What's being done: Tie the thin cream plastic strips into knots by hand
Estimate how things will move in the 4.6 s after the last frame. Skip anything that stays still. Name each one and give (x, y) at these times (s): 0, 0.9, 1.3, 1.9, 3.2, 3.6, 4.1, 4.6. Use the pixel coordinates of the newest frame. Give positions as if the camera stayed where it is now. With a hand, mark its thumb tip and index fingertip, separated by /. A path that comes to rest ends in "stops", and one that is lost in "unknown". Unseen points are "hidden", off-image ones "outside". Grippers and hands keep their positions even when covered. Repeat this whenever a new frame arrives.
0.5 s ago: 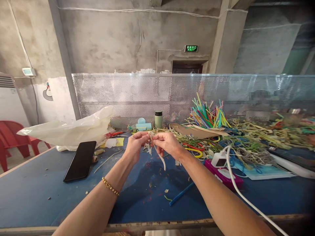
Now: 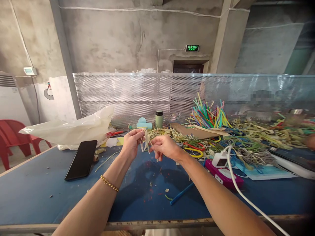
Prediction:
bunch of thin cream plastic strips: (146, 139) (149, 139) (147, 137) (149, 138) (150, 141) (150, 142) stops
left hand: (147, 132)/(145, 132) (147, 131)/(146, 131) (147, 132)/(143, 132) (151, 134)/(148, 134) (150, 134)/(149, 136) (152, 135)/(150, 137) (152, 136)/(149, 141) (147, 135)/(146, 138)
right hand: (149, 149)/(149, 149) (150, 147)/(154, 147) (153, 137)/(156, 140) (153, 138)/(156, 139) (151, 140)/(153, 141) (149, 140)/(154, 142) (151, 143)/(151, 143) (152, 147)/(151, 149)

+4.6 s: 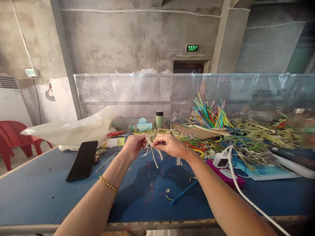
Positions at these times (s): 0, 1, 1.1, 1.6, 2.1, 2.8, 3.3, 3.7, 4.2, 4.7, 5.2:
bunch of thin cream plastic strips: (149, 144) (152, 142) (151, 141) (153, 140) (156, 144) (159, 143) (160, 143) (156, 143) (150, 142) (149, 142) (153, 143)
left hand: (147, 135)/(146, 139) (155, 138)/(153, 141) (153, 136)/(152, 139) (156, 136)/(154, 139) (158, 141)/(159, 146) (159, 143)/(161, 147) (162, 145)/(161, 148) (156, 144)/(155, 148) (155, 134)/(151, 139) (153, 133)/(150, 139) (155, 138)/(153, 140)
right hand: (153, 147)/(151, 149) (151, 138)/(154, 144) (149, 139)/(153, 145) (150, 138)/(156, 145) (158, 133)/(157, 137) (158, 135)/(159, 136) (159, 133)/(162, 133) (155, 135)/(157, 136) (154, 136)/(153, 138) (155, 139)/(148, 141) (154, 138)/(149, 141)

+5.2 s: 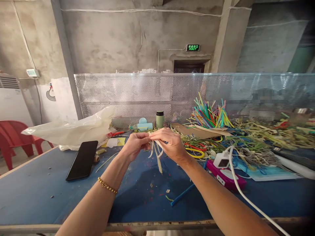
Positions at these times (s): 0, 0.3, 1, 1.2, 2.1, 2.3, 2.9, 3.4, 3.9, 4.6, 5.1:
right hand: (154, 138)/(149, 141) (155, 136)/(151, 140) (157, 135)/(153, 137) (157, 135)/(152, 137) (158, 132)/(157, 134) (159, 133)/(157, 135) (157, 134)/(156, 133) (155, 135)/(151, 135) (155, 137)/(149, 134) (157, 139)/(152, 121) (163, 137)/(153, 123)

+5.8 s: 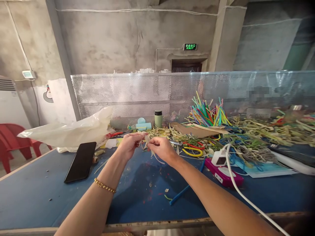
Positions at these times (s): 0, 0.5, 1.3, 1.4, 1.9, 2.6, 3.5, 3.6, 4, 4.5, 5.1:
bunch of thin cream plastic strips: (147, 141) (148, 143) (150, 142) (150, 142) (153, 143) (153, 143) (152, 148) (152, 148) (152, 148) (152, 144) (152, 145)
left hand: (146, 135)/(148, 135) (147, 137)/(147, 140) (152, 140)/(152, 143) (152, 139)/(152, 142) (154, 140)/(154, 144) (155, 139)/(153, 146) (157, 147)/(157, 155) (157, 148)/(157, 155) (157, 149)/(155, 155) (155, 142)/(153, 145) (154, 144)/(154, 146)
right hand: (147, 145)/(147, 148) (148, 140)/(146, 140) (150, 137)/(151, 138) (151, 137)/(152, 138) (155, 135)/(156, 138) (156, 134)/(159, 137) (152, 141)/(146, 140) (152, 142)/(147, 142) (152, 143)/(150, 144) (152, 136)/(149, 136) (152, 140)/(153, 141)

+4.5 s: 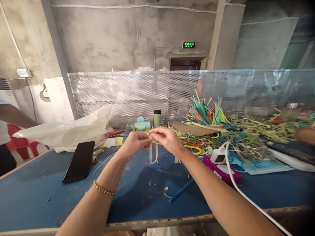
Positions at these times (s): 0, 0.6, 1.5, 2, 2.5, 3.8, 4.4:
left hand: (154, 141)/(152, 144) (154, 143)/(153, 144) (154, 142)/(150, 146) (147, 140)/(144, 145) (145, 141)/(143, 145) (150, 144)/(148, 147) (148, 144)/(148, 146)
right hand: (151, 134)/(149, 135) (151, 138)/(152, 140) (150, 137)/(152, 140) (151, 145)/(149, 147) (152, 144)/(149, 145) (151, 142)/(152, 147) (152, 142)/(152, 144)

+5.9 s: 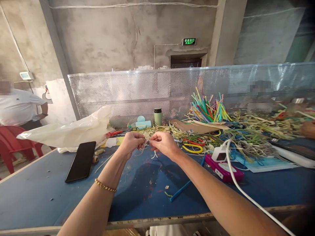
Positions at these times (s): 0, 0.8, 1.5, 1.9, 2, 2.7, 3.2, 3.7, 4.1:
left hand: (147, 141)/(146, 143) (154, 143)/(150, 145) (152, 140)/(149, 144) (150, 137)/(146, 143) stops
right hand: (148, 143)/(150, 142) (152, 142)/(152, 142) (152, 140)/(152, 143) (154, 136)/(153, 139) (152, 138)/(150, 140) (152, 139)/(153, 139) (149, 139)/(149, 141) (149, 141)/(152, 143) (149, 138)/(149, 141)

